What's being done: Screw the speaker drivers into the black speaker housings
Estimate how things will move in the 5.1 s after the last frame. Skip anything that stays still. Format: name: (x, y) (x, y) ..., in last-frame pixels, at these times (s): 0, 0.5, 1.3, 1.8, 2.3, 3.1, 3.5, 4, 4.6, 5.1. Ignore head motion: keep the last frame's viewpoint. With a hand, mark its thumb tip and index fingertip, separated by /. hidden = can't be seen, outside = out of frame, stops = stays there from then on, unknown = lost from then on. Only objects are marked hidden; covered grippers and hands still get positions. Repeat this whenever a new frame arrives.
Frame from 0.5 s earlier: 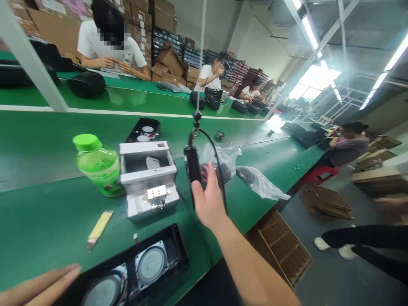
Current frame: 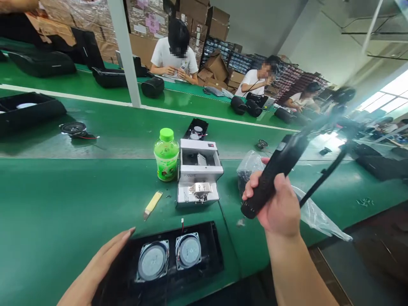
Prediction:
black electric screwdriver: (274, 174) (229, 150) (259, 209) (244, 207) (240, 200) (228, 198) (229, 193) (231, 192) (230, 192) (251, 192)
black speaker housing: hidden hidden (163, 270) (164, 266) (166, 261) stops
right hand: (278, 170)/(261, 161) (236, 165)/(212, 142) (338, 208)/(254, 169) (291, 215)/(236, 190) (279, 199)/(236, 183) (246, 193)/(226, 185) (257, 203)/(216, 183) (256, 207)/(208, 189) (245, 205)/(201, 185) (287, 199)/(236, 174)

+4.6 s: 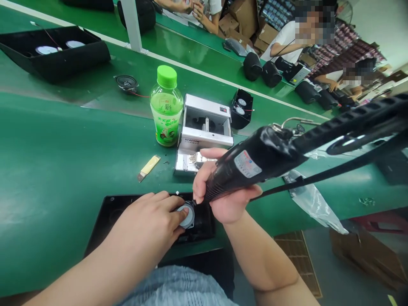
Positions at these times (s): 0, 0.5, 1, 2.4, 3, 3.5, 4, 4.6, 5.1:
black electric screwdriver: (245, 166) (283, 172) (258, 167) (281, 173) (308, 179) (370, 162) (364, 118) (280, 112) (271, 184)
left hand: (177, 222)/(185, 214) (176, 224)/(186, 216) (182, 222)/(188, 216) (179, 218)/(186, 216) (184, 211)/(189, 225) (200, 153)/(196, 160) (174, 232)/(185, 221) (176, 228)/(188, 210) (177, 221)/(184, 209)
right hand: (263, 185)/(204, 153) (337, 189)/(257, 144) (294, 176)/(241, 146) (346, 172)/(275, 143) (389, 178)/(306, 149) outside/(342, 135) unknown

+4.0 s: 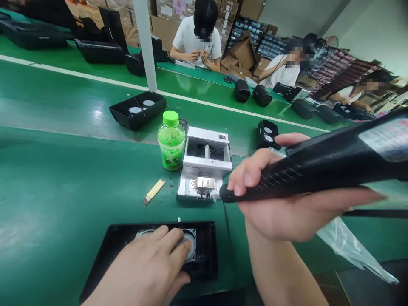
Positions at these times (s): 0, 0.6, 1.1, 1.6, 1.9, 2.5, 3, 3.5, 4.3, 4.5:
black electric screwdriver: (322, 163) (255, 153) (260, 217) (254, 211) (247, 205) (235, 210) (245, 225) (271, 189) (291, 295) outside
left hand: (175, 265)/(187, 252) (178, 259)/(191, 238) (179, 252)/(187, 238) (182, 250)/(185, 238) (181, 250)/(186, 239) (181, 253)/(187, 241) (181, 257)/(189, 239) (181, 257)/(188, 236) (180, 257)/(191, 238) (180, 256)/(191, 238)

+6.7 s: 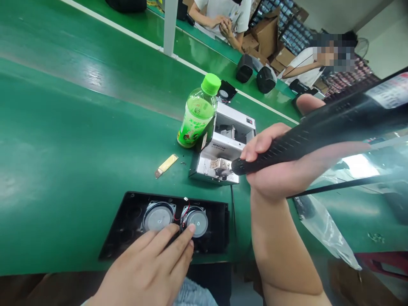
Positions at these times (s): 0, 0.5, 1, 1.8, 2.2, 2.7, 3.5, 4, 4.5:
black electric screwdriver: (319, 128) (311, 159) (280, 167) (228, 181) (260, 208) (255, 200) (245, 185) (221, 180) (227, 201)
left hand: (182, 261)/(191, 249) (183, 258)/(193, 246) (186, 259)/(195, 246) (186, 258)/(196, 245) (189, 244)/(196, 226) (200, 229)/(205, 236) (165, 245)/(157, 201) (172, 253)/(157, 195) (172, 250)/(156, 194)
right hand: (384, 117)/(290, 99) outside/(304, 107) unknown

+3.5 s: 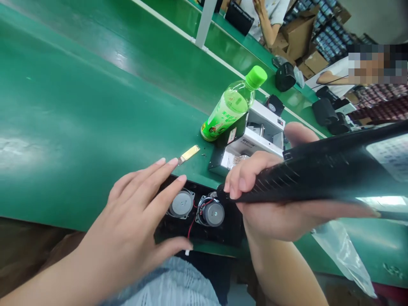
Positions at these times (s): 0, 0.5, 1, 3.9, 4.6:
black electric screwdriver: (319, 172) (279, 166) (297, 184) hidden (335, 262)
black speaker housing: (190, 211) (189, 211) (190, 212) (219, 211) (207, 209)
left hand: (185, 226)/(186, 183) (190, 234)/(185, 178) (189, 233)/(184, 176) (221, 222)/(233, 213) (191, 202)/(198, 191)

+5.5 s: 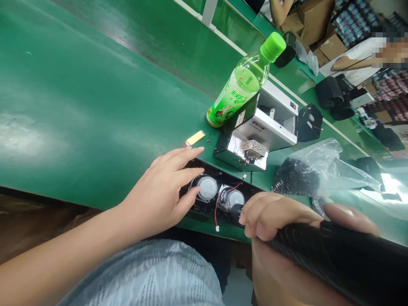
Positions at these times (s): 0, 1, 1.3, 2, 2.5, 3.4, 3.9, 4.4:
black electric screwdriver: (325, 255) (300, 269) (292, 274) outside outside outside (388, 151) (371, 155)
left hand: (196, 184)/(204, 174) (195, 184)/(203, 172) (195, 184)/(204, 171) (193, 183)/(204, 169) (197, 186)/(209, 171) (205, 192)/(216, 177) stops

